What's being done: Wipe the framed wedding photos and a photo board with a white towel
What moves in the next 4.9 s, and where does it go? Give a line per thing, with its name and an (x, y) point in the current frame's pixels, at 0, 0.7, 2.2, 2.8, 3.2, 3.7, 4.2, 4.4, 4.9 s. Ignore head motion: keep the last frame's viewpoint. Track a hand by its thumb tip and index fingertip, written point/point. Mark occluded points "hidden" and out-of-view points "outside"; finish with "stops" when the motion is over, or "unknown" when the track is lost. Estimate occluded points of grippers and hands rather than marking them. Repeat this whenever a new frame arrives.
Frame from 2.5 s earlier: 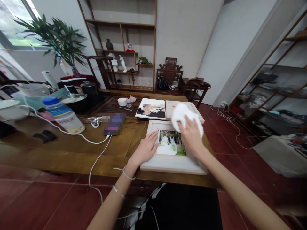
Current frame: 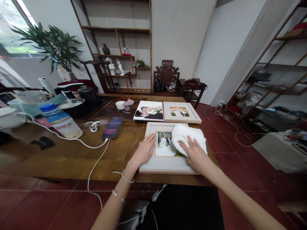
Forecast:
white towel: (189, 139) (191, 161) (182, 138) (175, 160) (175, 141) (173, 137) (178, 144) (172, 126) (170, 153)
right hand: (192, 153)/(178, 141) (201, 183)/(175, 170) (183, 152)/(168, 144) (178, 178)/(157, 171) (177, 156)/(161, 146) (174, 150)/(159, 145) (179, 160)/(163, 150) (169, 138)/(158, 131) (171, 175)/(154, 165)

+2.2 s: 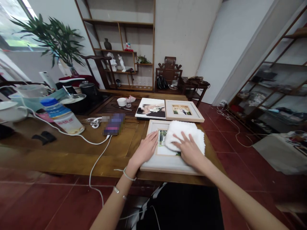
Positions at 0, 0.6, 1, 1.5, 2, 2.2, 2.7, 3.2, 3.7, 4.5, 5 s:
white towel: (185, 137) (178, 159) (178, 140) (176, 135) (180, 143) (175, 124) (173, 152) (205, 136) (169, 125) (187, 126) (197, 163)
right hand: (185, 151)/(171, 143) (181, 177)/(160, 170) (180, 155)/(164, 144) (177, 149)/(162, 143) (182, 159)/(165, 148) (172, 136)/(161, 129) (174, 174)/(156, 163) (209, 145)/(193, 135) (172, 134)/(161, 131) (189, 137)/(179, 130) (205, 183)/(182, 169)

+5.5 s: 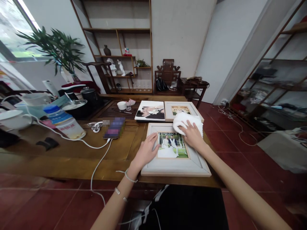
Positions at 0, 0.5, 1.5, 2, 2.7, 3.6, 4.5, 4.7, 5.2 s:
white towel: (187, 124) (193, 169) (192, 164) (186, 126) (184, 143) (183, 159) (183, 172) (178, 155) (175, 130)
right hand: (189, 136)/(179, 128) (198, 193)/(177, 178) (191, 185)/(173, 171) (186, 138)/(175, 130) (185, 159)/(169, 150) (188, 178)/(167, 172) (190, 198)/(164, 189) (182, 175)/(161, 165) (176, 142)/(161, 137)

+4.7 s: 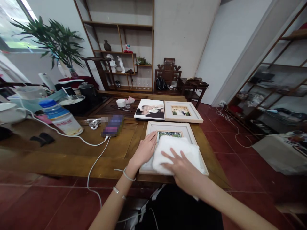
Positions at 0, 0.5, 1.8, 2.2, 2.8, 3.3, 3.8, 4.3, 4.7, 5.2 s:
white towel: (177, 155) (174, 130) (180, 156) (184, 142) (176, 150) (193, 125) (168, 125) (200, 114) (186, 125) (195, 165)
left hand: (156, 141)/(159, 133) (156, 142)/(160, 134) (152, 141)/(158, 133) (156, 139)/(159, 130) (159, 141)/(156, 128) (159, 144)/(159, 134) stops
right hand: (180, 174)/(160, 164) (175, 142)/(160, 136) (178, 180)/(160, 168) (182, 158)/(167, 147) (176, 170)/(159, 163) (197, 134)/(186, 123) (173, 133)/(161, 133) (202, 125)/(190, 120) (190, 136)/(177, 129) (211, 188)/(181, 175)

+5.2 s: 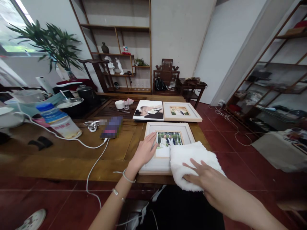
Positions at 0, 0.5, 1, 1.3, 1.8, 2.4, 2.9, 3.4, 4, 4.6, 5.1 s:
white towel: (195, 165) (186, 126) (187, 178) (187, 148) (183, 138) (186, 142) (178, 131) (178, 167) (176, 133) (175, 150) (165, 132)
left hand: (157, 144)/(158, 134) (158, 144)/(158, 134) (157, 144)/(159, 134) (158, 145)/(159, 135) (157, 144)/(159, 134) (157, 144)/(159, 135) (158, 144)/(159, 135) (157, 144)/(159, 135) (156, 141)/(158, 134) (156, 141)/(159, 135) (155, 138)/(150, 125)
right hand: (211, 188)/(180, 176) (187, 137)/(176, 129) (202, 208)/(168, 191) (190, 164)/(172, 150) (185, 152)/(168, 146) (191, 157)/(171, 148) (181, 143)/(166, 139) (186, 190)/(163, 179) (173, 145)/(162, 140) (176, 169)/(160, 159) (163, 145)/(151, 139)

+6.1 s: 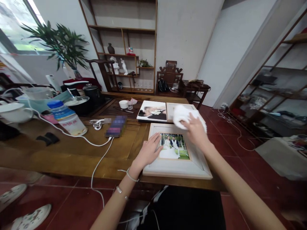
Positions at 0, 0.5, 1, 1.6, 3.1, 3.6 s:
white towel: (188, 118) (188, 130) (189, 129) (191, 163) (186, 128) (185, 170)
right hand: (191, 131)/(179, 123) (192, 137)/(180, 135) (193, 138)/(182, 132) (196, 183)/(176, 171) (184, 138)/(176, 131) (182, 190)/(166, 175)

